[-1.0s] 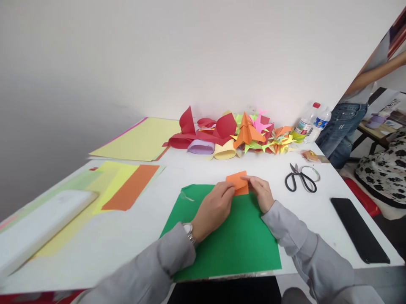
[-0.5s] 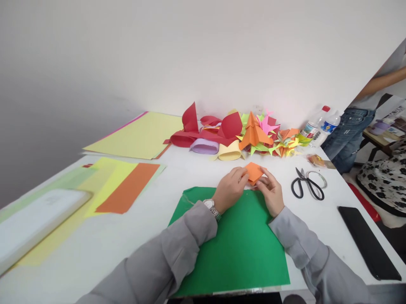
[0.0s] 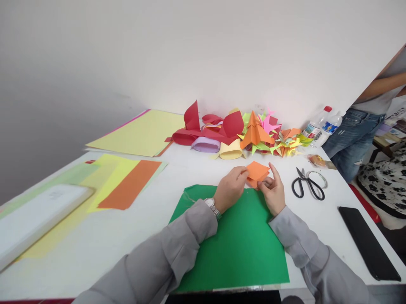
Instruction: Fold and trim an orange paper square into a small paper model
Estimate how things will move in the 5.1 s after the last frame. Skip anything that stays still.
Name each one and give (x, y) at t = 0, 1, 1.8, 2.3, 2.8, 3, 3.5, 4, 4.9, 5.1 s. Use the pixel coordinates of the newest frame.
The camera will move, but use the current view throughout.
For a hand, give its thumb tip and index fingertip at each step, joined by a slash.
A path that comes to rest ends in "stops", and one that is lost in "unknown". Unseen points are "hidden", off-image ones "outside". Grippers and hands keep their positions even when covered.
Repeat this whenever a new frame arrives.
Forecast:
small folded orange paper: (256, 173) (246, 168) (246, 173) (247, 168) (246, 172) (246, 172) (249, 178) (251, 173) stops
left hand: (245, 177)/(251, 175) (242, 169)/(242, 167) (244, 171)/(241, 169) (249, 176)/(250, 169) (255, 185)/(252, 176) (256, 186)/(254, 180) (256, 187)/(253, 181) stops
right hand: (258, 182)/(269, 163) (252, 186)/(252, 179) (250, 193)/(246, 180) (259, 178)/(256, 185) (260, 177)/(260, 182) (259, 178)/(261, 182) (257, 180)/(258, 180) (260, 177)/(260, 178) stops

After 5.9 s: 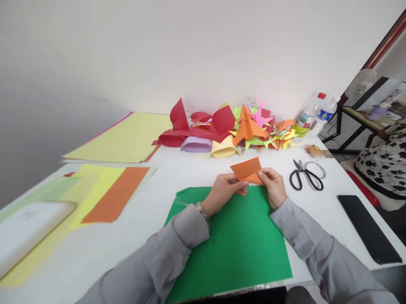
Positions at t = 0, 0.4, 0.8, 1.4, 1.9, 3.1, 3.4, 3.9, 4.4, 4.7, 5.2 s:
small folded orange paper: (248, 171) (249, 170) (250, 170) (249, 169) (249, 169) (242, 175) (240, 174) (240, 174) (231, 169) (231, 169) (232, 172)
left hand: (251, 183)/(249, 184) (250, 182)/(248, 186) (250, 181)/(247, 187) (249, 181)/(247, 187) (250, 181)/(247, 187) (252, 183)/(248, 185) (251, 182)/(247, 183) (248, 181)/(244, 184) (242, 175)/(239, 179) (242, 175)/(240, 183) (241, 175)/(242, 186)
right hand: (258, 172)/(258, 173) (258, 172)/(258, 172) (258, 172)/(258, 172) (258, 172)/(258, 173) (259, 172)/(257, 173) (253, 176)/(253, 178) (251, 178)/(251, 178) (248, 181)/(251, 186) (249, 179)/(252, 183) (252, 175)/(253, 181) (253, 174)/(253, 180)

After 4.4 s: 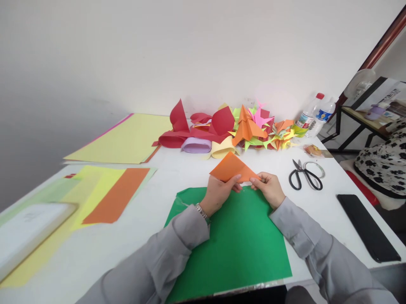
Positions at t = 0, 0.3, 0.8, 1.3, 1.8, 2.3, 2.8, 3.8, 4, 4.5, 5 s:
small folded orange paper: (231, 169) (231, 170) (231, 172) (233, 175) (230, 174) (229, 173) (229, 172) (234, 175) (234, 174) (235, 172) (236, 175)
left hand: (242, 175)/(238, 179) (241, 175)/(239, 183) (240, 175)/(241, 186) (242, 176)/(243, 187) (242, 175)/(243, 185) (240, 174)/(241, 183) (240, 174)/(241, 183) (247, 180)/(245, 186) (246, 180)/(244, 186) (248, 181)/(245, 185) (251, 185)/(248, 193)
right hand: (249, 179)/(252, 183) (251, 175)/(252, 181) (252, 174)/(253, 180) (254, 175)/(256, 178) (257, 172)/(255, 177) (258, 172)/(257, 173) (257, 173)/(259, 175) (248, 181)/(251, 184) stops

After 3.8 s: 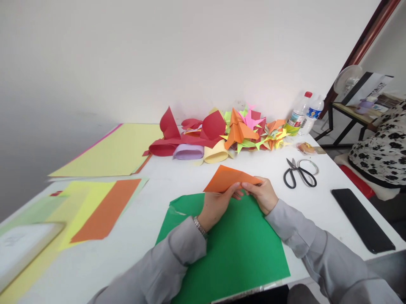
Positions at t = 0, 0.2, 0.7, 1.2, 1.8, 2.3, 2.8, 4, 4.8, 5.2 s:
left hand: (240, 183)/(239, 189) (239, 183)/(238, 189) (241, 183)/(239, 188) (244, 187)/(242, 196) (243, 186)/(240, 199) (240, 185)/(239, 196) (240, 183)/(236, 192) (244, 187)/(242, 193) (242, 187)/(238, 190) (243, 187)/(233, 188)
right hand: (241, 184)/(245, 187) (241, 184)/(245, 186) (242, 184)/(246, 187) (242, 185)/(247, 187) (242, 187)/(248, 188) (245, 179)/(248, 183) (252, 171)/(251, 181) (241, 186)/(245, 187) (241, 187)/(246, 185) (241, 187)/(249, 185)

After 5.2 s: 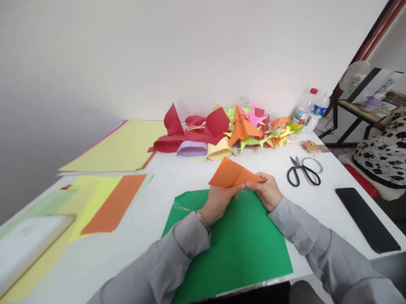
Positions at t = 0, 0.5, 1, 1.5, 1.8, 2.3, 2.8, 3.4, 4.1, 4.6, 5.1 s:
small folded orange paper: (232, 174) (228, 169) (230, 166) (229, 164) (230, 163) (229, 163) (239, 165) (241, 167) (239, 165) (237, 165) (236, 164)
left hand: (246, 184)/(236, 185) (243, 181)/(232, 183) (240, 179)/(232, 180) (238, 177)/(228, 181) (237, 176)/(228, 180) (237, 175)/(228, 179) (243, 183)/(241, 178) (240, 179)/(234, 182) (234, 173)/(232, 180) (231, 171)/(230, 178) (233, 172)/(229, 177)
right hand: (245, 184)/(253, 183) (250, 176)/(251, 179) (254, 171)/(253, 173) (254, 171)/(251, 173) (253, 171)/(252, 173) (253, 171)/(252, 173) (244, 185)/(245, 182) (241, 187)/(242, 183) (240, 186)/(241, 187) (241, 186)/(246, 191) (240, 187)/(246, 193)

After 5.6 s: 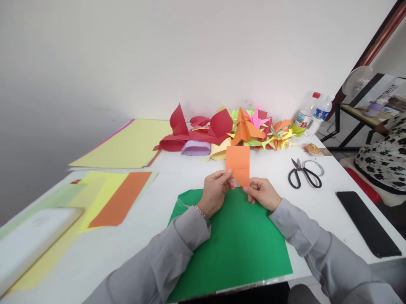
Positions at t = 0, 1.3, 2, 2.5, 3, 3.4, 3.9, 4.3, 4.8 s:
left hand: (234, 171)/(232, 179) (239, 174)/(235, 184) (240, 175)/(237, 182) (246, 183)/(240, 186) (238, 173)/(235, 177) (244, 182)/(241, 183) (246, 185)/(244, 184) (245, 183)/(239, 185) (242, 179)/(235, 184)

